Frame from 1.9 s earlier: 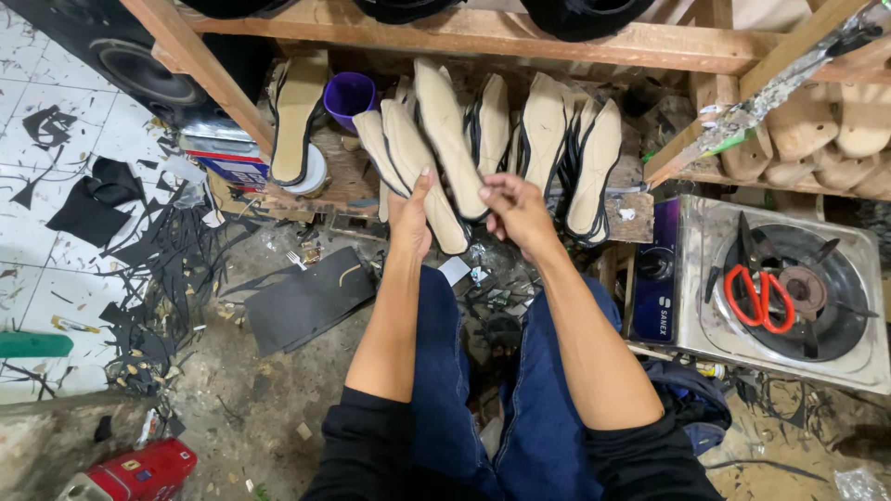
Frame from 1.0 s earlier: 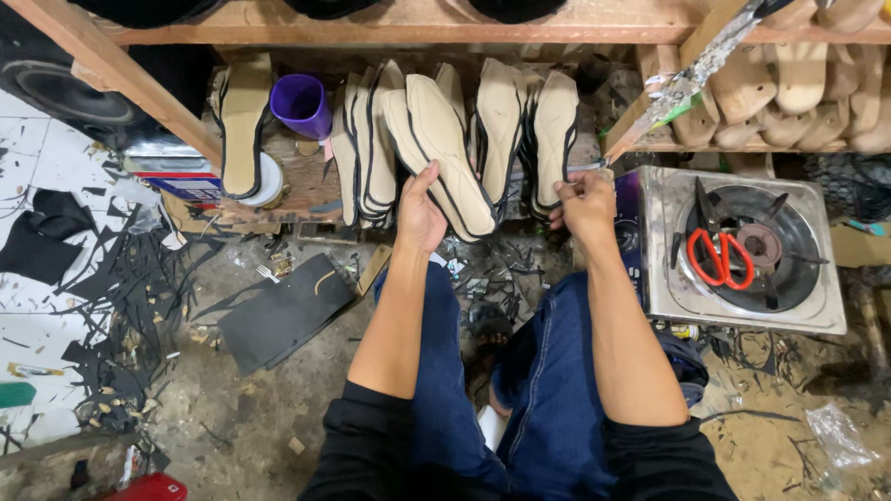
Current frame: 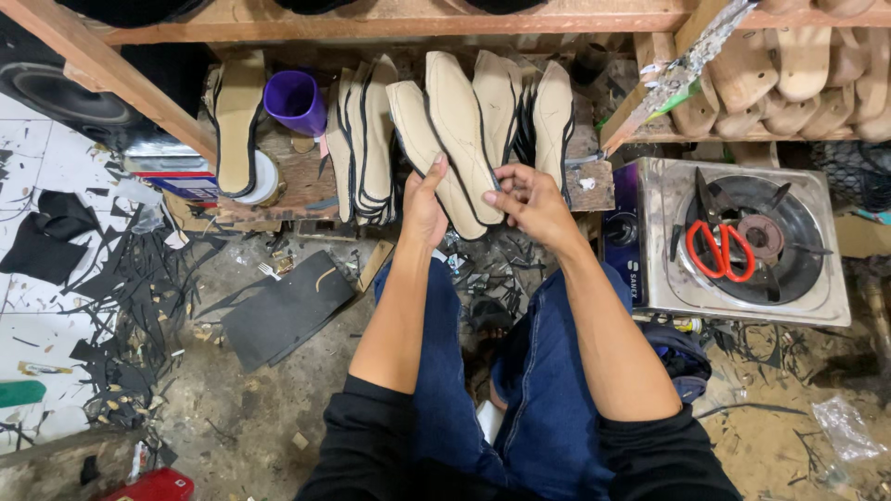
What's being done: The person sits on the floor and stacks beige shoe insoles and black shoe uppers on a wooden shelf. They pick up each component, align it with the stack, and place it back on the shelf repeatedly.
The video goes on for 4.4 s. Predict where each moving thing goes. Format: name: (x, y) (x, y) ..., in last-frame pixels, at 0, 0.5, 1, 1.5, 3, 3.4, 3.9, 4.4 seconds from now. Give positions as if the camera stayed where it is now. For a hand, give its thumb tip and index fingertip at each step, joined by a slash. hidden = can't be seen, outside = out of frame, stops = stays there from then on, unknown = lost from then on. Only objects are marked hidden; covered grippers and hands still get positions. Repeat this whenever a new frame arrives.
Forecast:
beige insole with black edge: (551, 125) (551, 125) (551, 125) (551, 125) (566, 141) (565, 133) (555, 135) (566, 136)
beige insole with black edge: (462, 136) (570, 118) (531, 118) (487, 121) hidden hidden hidden hidden
beige insole with black edge: (429, 156) (418, 161) (416, 154) (411, 149) (484, 122) (487, 118) hidden hidden
left hand: (441, 159)/(450, 150) (426, 167)/(423, 150) (417, 168)/(413, 145) (403, 166)/(396, 139) (508, 196)/(490, 154) (511, 196)/(490, 144) (505, 205)/(504, 159) (514, 207)/(513, 159)
right hand: (485, 198)/(491, 181) (570, 166)/(575, 159) (533, 168)/(541, 158) (490, 163)/(505, 150) (528, 185)/(560, 155) (529, 191)/(556, 160) (533, 197)/(565, 143) (541, 196)/(563, 145)

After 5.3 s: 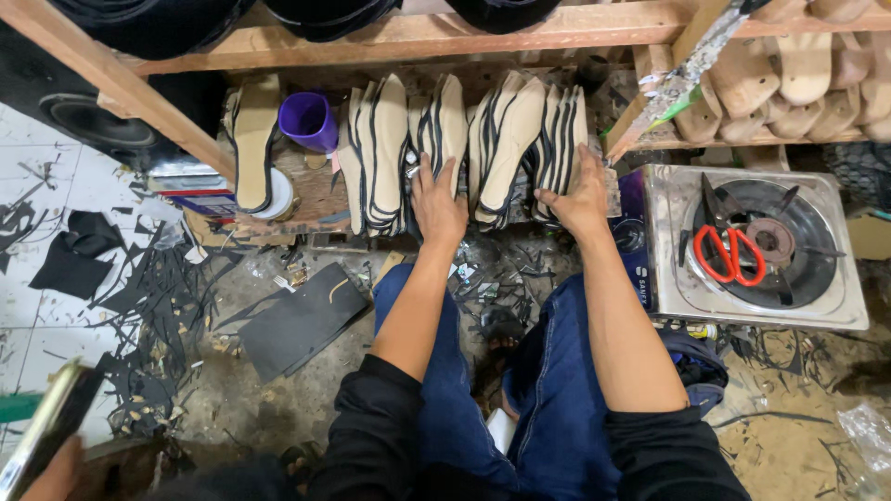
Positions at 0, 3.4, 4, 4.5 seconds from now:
bunch of beige insoles: hidden outside (427, 351) (434, 189)
left hand: (458, 197)/(449, 158) outside (359, 336)/(352, 229) (428, 206)/(457, 195)
right hand: (538, 194)/(585, 141) (598, 124)/(613, 100) (466, 435)/(464, 316) (432, 232)/(483, 155)

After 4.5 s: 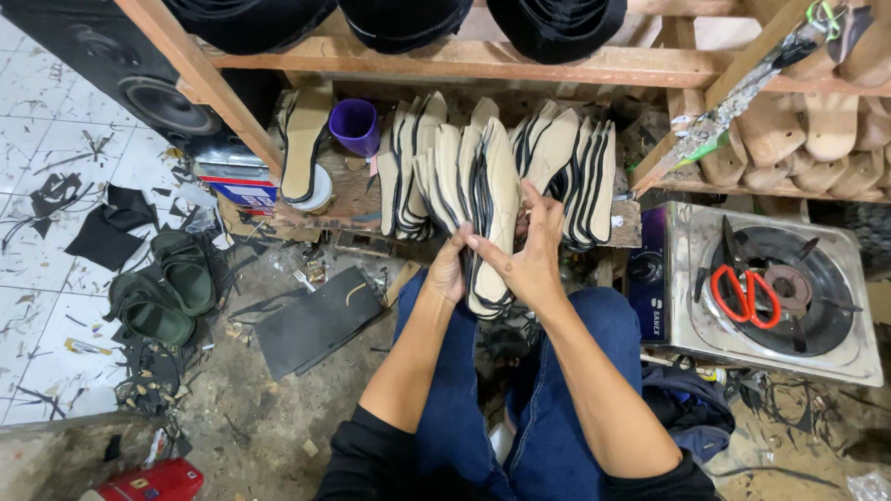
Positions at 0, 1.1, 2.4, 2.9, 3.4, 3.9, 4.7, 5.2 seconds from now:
bunch of beige insoles: (473, 209) (477, 198) (437, 183) (421, 178) (391, 185) (389, 187) (382, 185) (379, 180)
beige insole with black edge: hidden (494, 193) (453, 175) (440, 168) (479, 128) (464, 134) (464, 134) hidden
left hand: (465, 223)/(489, 217) (478, 211)/(503, 192) (436, 195)/(456, 172) (435, 193)/(438, 181) (392, 184)/(408, 165) (391, 190)/(401, 177) (376, 187)/(396, 163) (389, 188)/(388, 174)
right hand: (471, 246)/(524, 183) (599, 187)/(625, 172) (593, 192)/(650, 172) (469, 223)/(477, 182) (469, 185)/(488, 153) (440, 194)/(441, 173) (452, 181)/(467, 157) (414, 218)/(425, 174)

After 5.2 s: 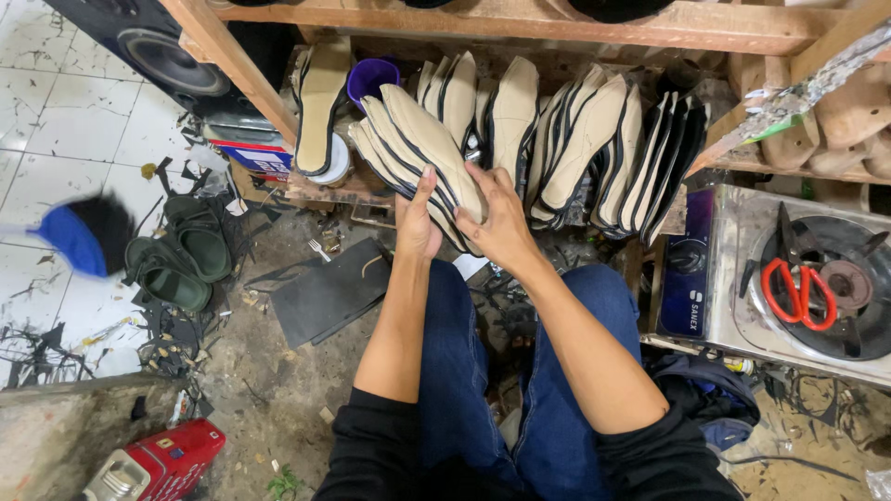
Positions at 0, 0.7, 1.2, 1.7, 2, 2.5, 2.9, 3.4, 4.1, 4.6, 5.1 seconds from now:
bunch of beige insoles: (418, 164) (412, 175) (414, 170) (443, 150) (452, 169) (441, 160) (433, 158) (438, 172) stops
beige insole with black edge: (433, 150) (485, 105) (464, 108) (474, 105) stops
beige insole with black edge: hidden (413, 168) (415, 162) (458, 139) (532, 110) (510, 105) (505, 104) hidden hidden hidden hidden
beige insole with black edge: hidden hidden hidden hidden (459, 166) (448, 154) (456, 149) (509, 108) (511, 104) (525, 101) (537, 102)
left hand: (427, 172)/(425, 155) (405, 175)/(427, 153) (404, 173)/(427, 148) (455, 163)/(452, 145) (457, 169)/(461, 145) (438, 161)/(453, 146) (447, 167)/(441, 150) (452, 163)/(447, 145) (455, 158)/(447, 139) (448, 158)/(446, 141) (447, 159)/(445, 141)
right hand: (457, 209)/(471, 160) (497, 153)/(505, 123) (470, 157)/(470, 133) (479, 206)/(494, 150) (521, 175)/(554, 128) (503, 167)/(533, 132) (494, 183)/(501, 147) (501, 163)/(524, 124) (486, 180)/(517, 132) (492, 180)/(528, 130) (508, 170)/(527, 126)

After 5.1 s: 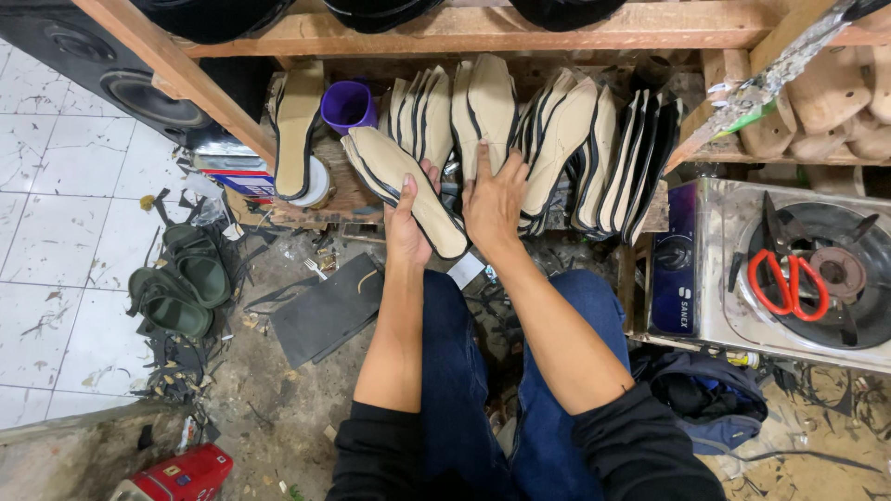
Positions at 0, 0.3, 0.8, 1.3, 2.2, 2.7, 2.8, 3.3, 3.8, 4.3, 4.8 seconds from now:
bunch of beige insoles: (406, 189) (406, 192) (403, 198) (421, 193) (508, 195) (563, 163) (557, 161) stops
beige insole with black edge: (490, 118) (490, 119) (485, 141) stops
beige insole with black edge: hidden (409, 188) (415, 181) (559, 129) (626, 161) stops
left hand: (410, 179)/(410, 161) (387, 181)/(412, 159) (388, 184)/(408, 162) (415, 190)/(427, 176) (490, 198)/(492, 176) (482, 200)/(483, 180) (488, 203)/(489, 183) (491, 212)/(482, 190) (498, 215)/(481, 190) (498, 215)/(480, 190) (502, 234)/(490, 210)
right hand: (471, 184)/(485, 141) (466, 181)/(480, 142) (445, 228)/(456, 209) (574, 176)/(566, 172) (577, 210)/(582, 201) (550, 204)/(558, 197) (545, 203)/(559, 189) (532, 204)/(555, 182) (533, 202)/(557, 176) (534, 196)/(555, 175) (561, 214)/(572, 193)

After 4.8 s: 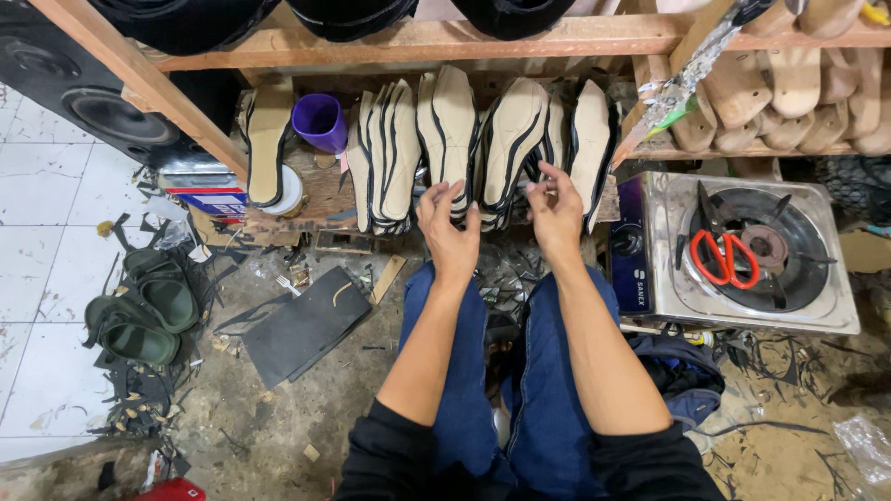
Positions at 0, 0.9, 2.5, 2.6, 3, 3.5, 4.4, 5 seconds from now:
bundle of black shoe uppers: (511, 15) (511, 15) (511, 15) (511, 15) (511, 15) outside (527, 247) (543, 223)
left hand: (474, 209)/(461, 184) (494, 356)/(489, 317) unknown
right hand: (530, 187)/(540, 167) (535, 326)/(529, 313) (547, 265)/(541, 257) (543, 265)/(538, 257) (535, 265)/(529, 258) (590, 222)/(581, 207) (562, 302)/(545, 292) (617, 282)/(580, 264)

